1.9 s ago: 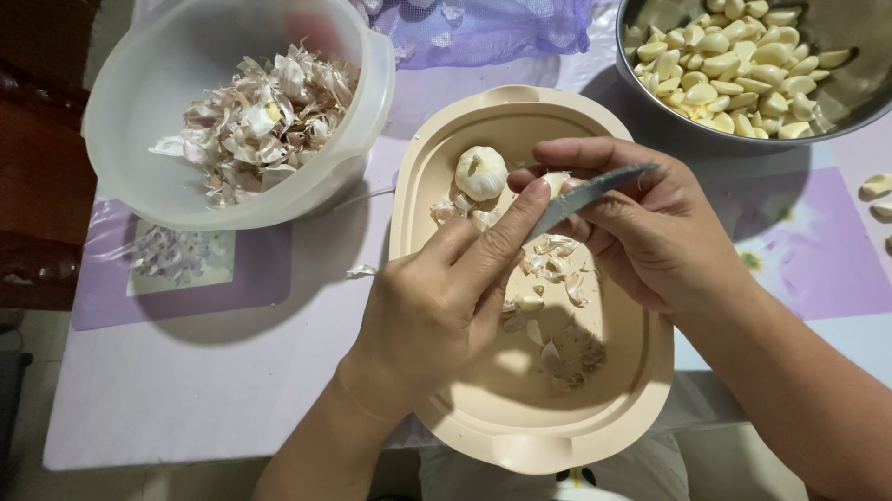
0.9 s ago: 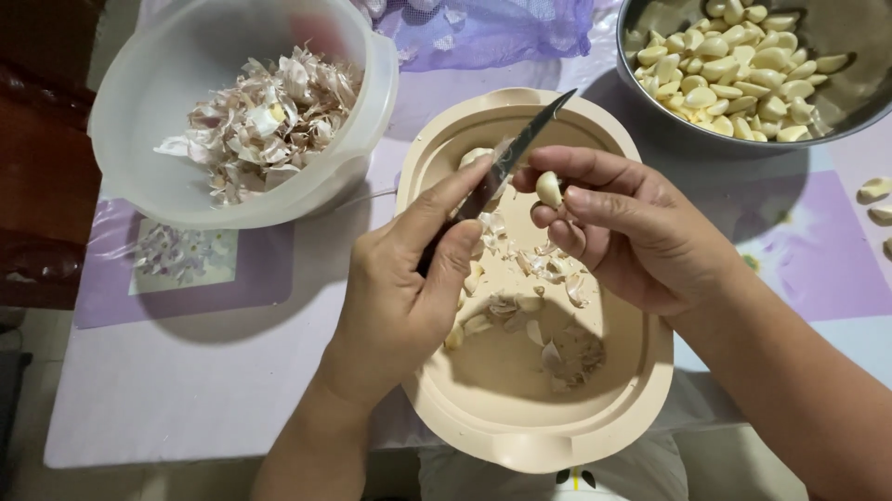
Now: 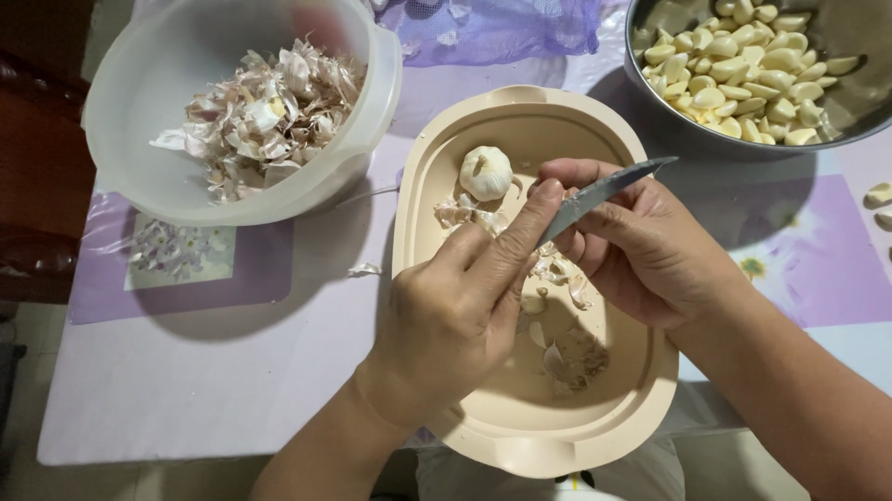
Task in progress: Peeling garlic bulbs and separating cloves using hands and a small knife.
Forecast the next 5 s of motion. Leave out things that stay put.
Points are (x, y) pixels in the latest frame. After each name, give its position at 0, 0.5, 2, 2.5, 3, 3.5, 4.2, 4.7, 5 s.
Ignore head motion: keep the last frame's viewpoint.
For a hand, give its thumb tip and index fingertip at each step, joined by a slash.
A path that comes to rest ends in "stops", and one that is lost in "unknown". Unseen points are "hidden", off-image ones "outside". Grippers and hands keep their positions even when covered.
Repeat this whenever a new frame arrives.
small knife with dark green handle: (560, 221) (534, 215) (553, 229) (473, 183) (483, 198) (493, 208) (529, 220) (539, 227) (544, 228)
small garlic clove: (569, 195) (558, 197) (565, 192) (635, 121) hidden hidden hidden hidden hidden
left hand: (515, 259)/(547, 202) (516, 256)/(538, 186) (528, 272)/(560, 203) (464, 226)/(473, 144) (475, 224)/(499, 173) (479, 235)/(499, 173) (510, 264)/(525, 191) (517, 261)/(526, 188) (520, 264)/(531, 197)
right hand: (575, 210)/(549, 174) (567, 216)/(556, 170) (591, 195)/(550, 168) (631, 143)/(617, 94) (555, 192)/(528, 172) (516, 269)/(520, 268) (547, 168)/(531, 153) (558, 179)/(537, 158) (556, 185)/(536, 164)

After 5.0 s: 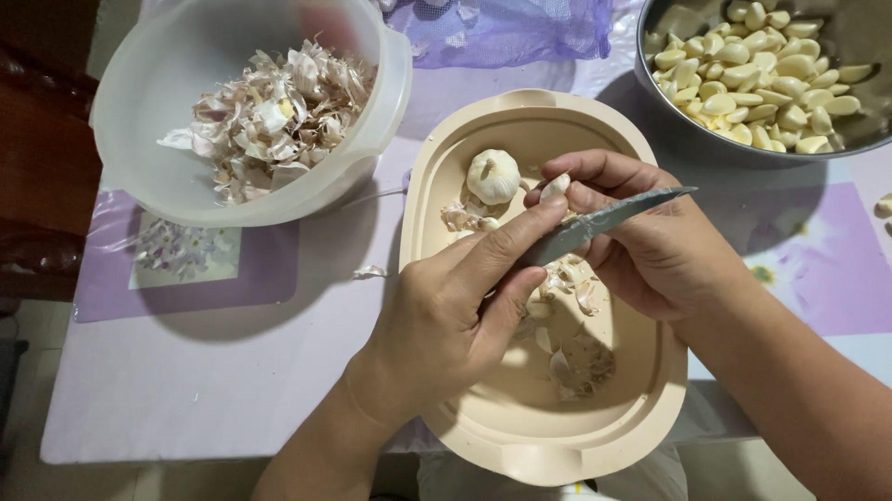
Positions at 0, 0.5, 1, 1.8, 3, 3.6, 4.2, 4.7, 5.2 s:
small knife with dark green handle: (564, 239) (553, 228) (559, 228) (569, 232) (560, 236) (574, 232) (483, 177) (538, 230) (579, 236)
plump garlic clove: (556, 188) (560, 192) (568, 198) hidden (573, 192) (563, 193) (559, 238) (560, 188) (561, 193)
left hand: (538, 276)/(553, 208) (530, 263)/(539, 192) (535, 269)/(544, 203) (538, 268)/(550, 208) (538, 272)/(551, 197) (545, 272)/(560, 209) (476, 221)/(477, 157) (526, 275)/(533, 204) (538, 277)/(558, 221)
right hand: (573, 194)/(552, 172) (576, 195)/(571, 171) (580, 219)/(564, 182) (594, 236)/(569, 194) (586, 195)/(570, 172) (587, 198)/(561, 174) (575, 233)/(534, 190) (589, 207)/(558, 163) (584, 207)/(554, 172)

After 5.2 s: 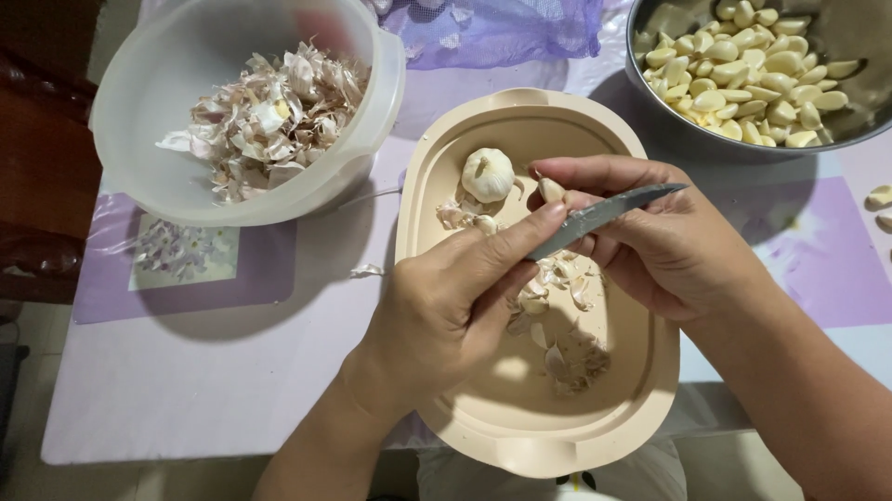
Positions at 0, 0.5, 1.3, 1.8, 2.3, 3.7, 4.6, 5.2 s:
small knife with dark green handle: (567, 232) (496, 199) (554, 242) (556, 228) (553, 219) (523, 221) (525, 219) (545, 228)
plump garlic clove: (552, 192) (546, 215) (559, 187) (553, 198) (552, 199) (559, 208) (561, 199) (564, 193)
left hand: (529, 274)/(546, 218) (491, 242)/(498, 180) (534, 275)/(537, 184) (531, 266)/(535, 188) (517, 256)/(531, 198) (502, 261)/(528, 193) (508, 260)/(531, 187) (521, 270)/(535, 189)
right hand: (574, 205)/(545, 171) (567, 228)/(534, 191) (572, 191)/(558, 158) (566, 213)/(545, 175) (565, 216)/(546, 183) (578, 214)/(565, 183) (579, 199)/(565, 174) (583, 203)/(562, 171)

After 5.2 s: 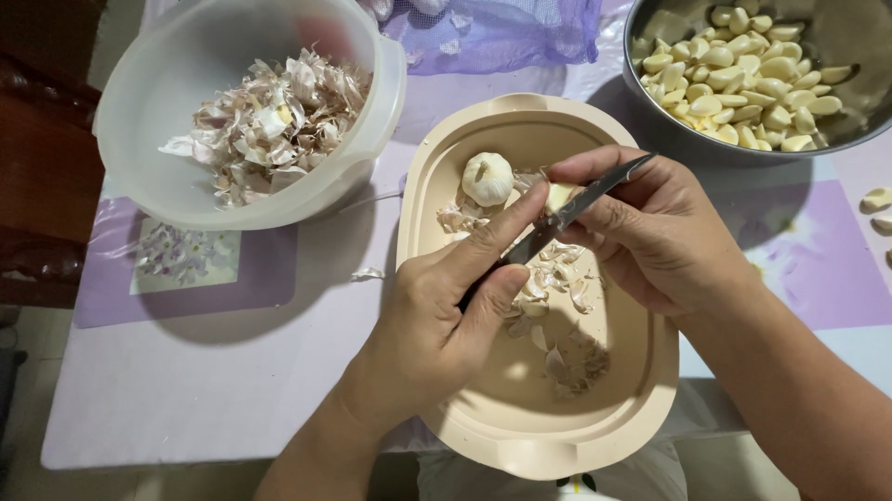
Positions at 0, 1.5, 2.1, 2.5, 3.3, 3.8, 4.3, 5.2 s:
small knife with dark green handle: (544, 232) (584, 271) (558, 251) (550, 223) (529, 220) (525, 224) (533, 224) (490, 195)
plump garlic clove: (562, 198) (563, 171) (567, 178) (568, 185) (564, 194) (560, 196) (561, 202) (567, 188)
left hand: (520, 273)/(533, 194) (564, 322)/(606, 249) (544, 288)/(548, 188) (528, 269)/(543, 190) (503, 258)/(533, 192) (512, 267)/(523, 175) (516, 268)/(536, 193) (483, 243)/(487, 162)
right hand: (581, 207)/(560, 176) (587, 187)/(574, 151) (580, 205)/(575, 142) (576, 220)/(575, 177) (579, 214)/(566, 172) (571, 207)/(554, 166) (579, 203)/(574, 177) (585, 201)/(567, 159)

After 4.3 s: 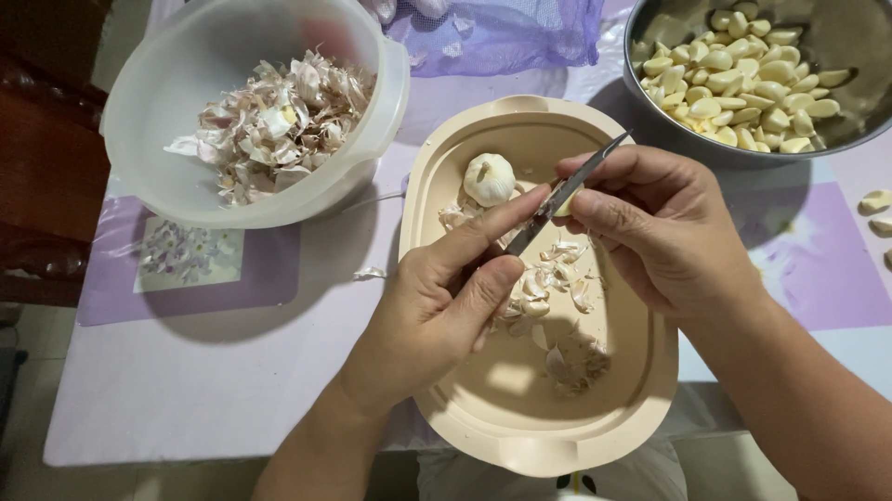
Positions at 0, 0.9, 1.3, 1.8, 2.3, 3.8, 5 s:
small knife with dark green handle: (535, 224) (493, 195) (512, 223) (551, 232) (535, 228) (551, 228) (522, 226)
plump garlic clove: (563, 203) (570, 189) (569, 184) (571, 192) (559, 192) (570, 188) (572, 196)
left hand: (519, 268)/(539, 193) (486, 243)/(491, 163) (511, 264)/(514, 180) (526, 270)/(546, 199) (523, 273)/(541, 205) (529, 276)/(546, 204) (517, 270)/(523, 195)
right hand: (581, 205)/(576, 178) (587, 203)/(570, 160) (586, 200)/(574, 149) (591, 211)/(576, 168) (578, 209)/(571, 176) (591, 210)/(588, 171) (587, 214)/(561, 158)

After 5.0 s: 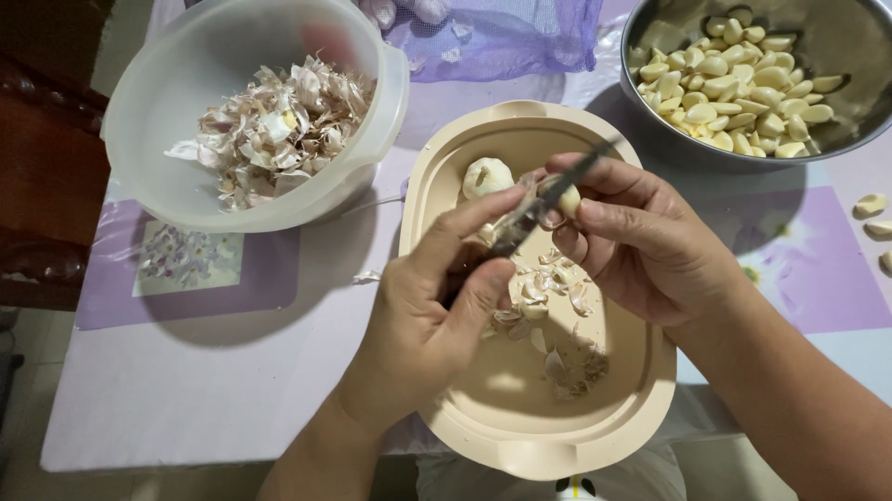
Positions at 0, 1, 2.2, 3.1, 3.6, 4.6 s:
small knife with dark green handle: (517, 231) (530, 243) (519, 239) (534, 253) (498, 220) (525, 223)
plump garlic clove: (567, 200) (549, 208) (553, 217) (547, 209) (553, 205) outside
left hand: (512, 274)/(518, 200) (523, 275)/(527, 204) (504, 265)/(504, 256) (529, 281)/(536, 263) (494, 247)/(490, 213) (515, 255)/(506, 224)
right hand: (582, 218)/(556, 164) (572, 235)/(552, 185) (572, 234)/(554, 195) (567, 228)/(541, 174) (577, 211)/(550, 179) outside

